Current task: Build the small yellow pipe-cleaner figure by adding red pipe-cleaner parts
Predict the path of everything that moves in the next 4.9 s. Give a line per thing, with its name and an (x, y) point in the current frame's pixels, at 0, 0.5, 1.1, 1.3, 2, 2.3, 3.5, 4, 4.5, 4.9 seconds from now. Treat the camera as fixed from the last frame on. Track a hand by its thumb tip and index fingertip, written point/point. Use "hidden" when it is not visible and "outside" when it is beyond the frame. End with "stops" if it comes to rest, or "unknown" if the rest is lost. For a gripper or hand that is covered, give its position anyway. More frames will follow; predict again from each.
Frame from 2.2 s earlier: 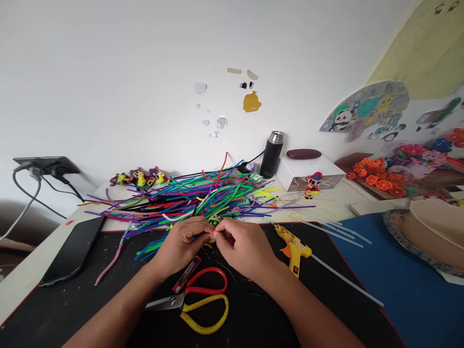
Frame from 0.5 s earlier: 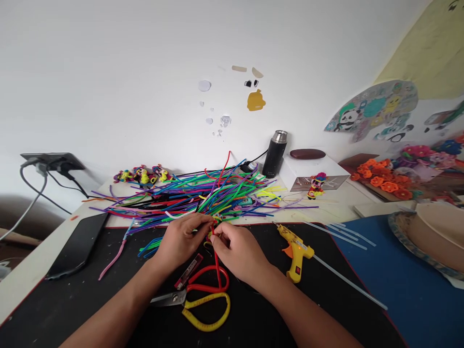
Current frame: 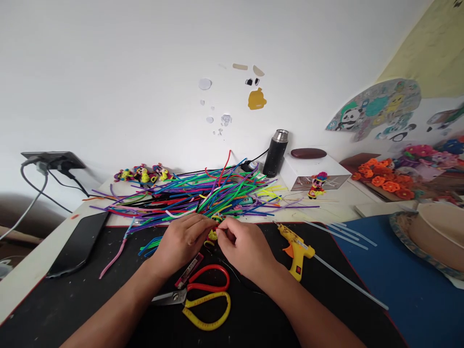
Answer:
red pipe cleaner: (216, 230) (222, 228) (225, 244) (222, 245) (218, 223) stops
left hand: (211, 227)/(217, 226) (212, 227)/(218, 233) (212, 220)/(211, 223) (216, 220)/(212, 223) (220, 222)/(216, 228) (221, 224)/(217, 229) (213, 223)/(212, 227) stops
right hand: (218, 232)/(218, 237) (224, 222)/(224, 230) (214, 225)/(215, 234) (214, 228)/(214, 233) (218, 227)/(217, 226) (218, 227)/(218, 227) (218, 224)/(218, 227) (217, 226)/(217, 233) (215, 228)/(216, 235) (216, 225)/(215, 222)

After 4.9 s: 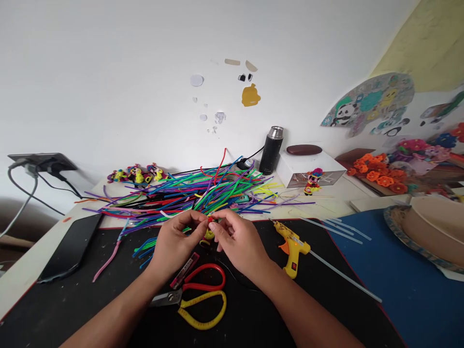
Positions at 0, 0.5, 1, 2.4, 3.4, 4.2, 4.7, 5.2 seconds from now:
red pipe cleaner: (210, 220) (213, 222) (213, 229) (215, 243) (207, 225) (212, 220) (207, 223) (204, 237)
left hand: (208, 221)/(206, 227) (210, 223)/(209, 227) (208, 222)/(209, 228) (214, 240)/(221, 233) (224, 217)/(214, 219) (214, 223)/(224, 213) (213, 222)/(221, 221) (218, 226)/(213, 225)
right hand: (211, 225)/(210, 221) (214, 223)/(213, 226) (214, 225)/(212, 231) (217, 220)/(212, 224) (211, 229)/(207, 240) (215, 225)/(207, 232) (214, 226)/(205, 232) (219, 224)/(212, 233)

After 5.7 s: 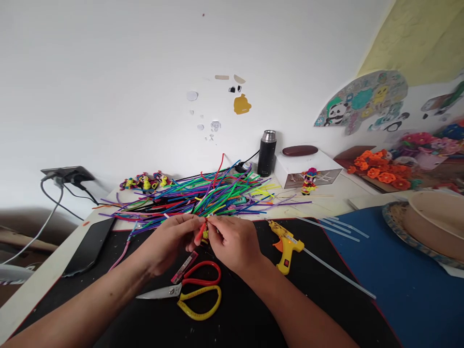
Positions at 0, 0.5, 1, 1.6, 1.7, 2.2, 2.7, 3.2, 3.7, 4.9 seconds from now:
red pipe cleaner: (200, 233) (209, 242) (204, 253) (194, 205) (197, 204) (195, 230) (197, 207) (200, 218) (198, 225) (188, 249)
left hand: (209, 220)/(202, 235) (199, 227)/(200, 222) (194, 235)/(207, 230) (204, 220)/(199, 223) (204, 221)/(198, 222) (203, 220)/(201, 207) (191, 222)/(190, 221) (187, 228)/(204, 222) (199, 226)/(199, 229) (202, 226)/(201, 225)
right hand: (211, 222)/(210, 233) (210, 224)/(209, 236) (208, 227)/(204, 233) (206, 228)/(207, 241) stops

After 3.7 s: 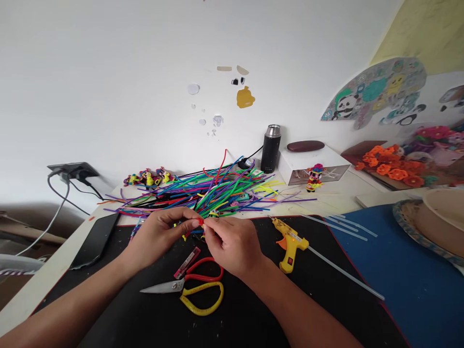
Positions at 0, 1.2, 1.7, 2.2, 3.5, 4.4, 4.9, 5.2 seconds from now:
red pipe cleaner: (200, 221) (190, 245) (190, 239) (200, 223) (197, 248) (188, 221) (195, 210) (192, 236)
left hand: (201, 222)/(201, 225) (204, 223)/(203, 222) (198, 223)/(201, 226) (194, 224)/(200, 228) (201, 231)/(201, 225) (200, 227)/(196, 230) (201, 229)/(197, 226) (201, 227)/(207, 216)
right hand: (209, 224)/(208, 236) (208, 227)/(208, 237) (204, 223)/(200, 227) (199, 224)/(204, 229) (203, 224)/(207, 228) (203, 228)/(207, 235) (200, 235)/(201, 243) (198, 238)/(198, 247)

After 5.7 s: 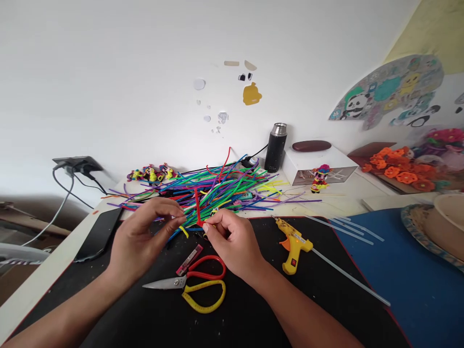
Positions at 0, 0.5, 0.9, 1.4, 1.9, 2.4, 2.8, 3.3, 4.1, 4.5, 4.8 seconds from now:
red pipe cleaner: (198, 210) (202, 221) (200, 225) (197, 249) (199, 245) (200, 238) (202, 240) (207, 226) (213, 220) (214, 226) (210, 211)
left hand: (184, 215)/(180, 215) (197, 222)/(203, 221) (203, 226)/(203, 226) (202, 224)/(197, 233) (201, 223)/(197, 230) (200, 219)/(195, 226) (205, 219)/(200, 226) (202, 227)/(205, 228) (212, 218)/(209, 220) (208, 212)/(205, 216) (208, 204)/(205, 210)
right hand: (206, 226)/(208, 231) (207, 226)/(207, 233) (207, 228)/(208, 236) (206, 230)/(208, 244) (205, 228)/(206, 234) (206, 222)/(205, 226) (206, 220)/(208, 227) (208, 219)/(213, 226) (214, 213)/(222, 221) (212, 211)/(216, 219) (210, 210)/(213, 219)

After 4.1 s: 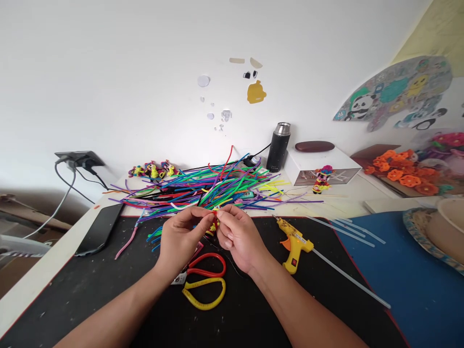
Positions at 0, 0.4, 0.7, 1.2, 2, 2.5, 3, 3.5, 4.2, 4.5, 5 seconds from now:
red pipe cleaner: (215, 218) (216, 225) (213, 209) (212, 215) (210, 213) (207, 223) (203, 233) (206, 236) (205, 234) (208, 228) (201, 231)
left hand: (214, 216)/(211, 218) (210, 210)/(207, 214) (211, 202)/(207, 208) (212, 215)/(207, 219) (207, 215)/(205, 218) (204, 223)/(205, 226) (202, 237)/(202, 243) (199, 233)/(203, 238) (199, 233)/(205, 233) (201, 227)/(198, 229) (196, 227)/(199, 233)
right hand: (216, 211)/(224, 220) (214, 209)/(218, 217) (213, 208)/(215, 217) (215, 215)/(213, 220) (205, 218)/(212, 239) (207, 232)/(210, 240) (202, 233)/(211, 242) (201, 217)/(209, 240) (200, 221)/(205, 247) (207, 214)/(211, 229) (201, 232)/(201, 236)

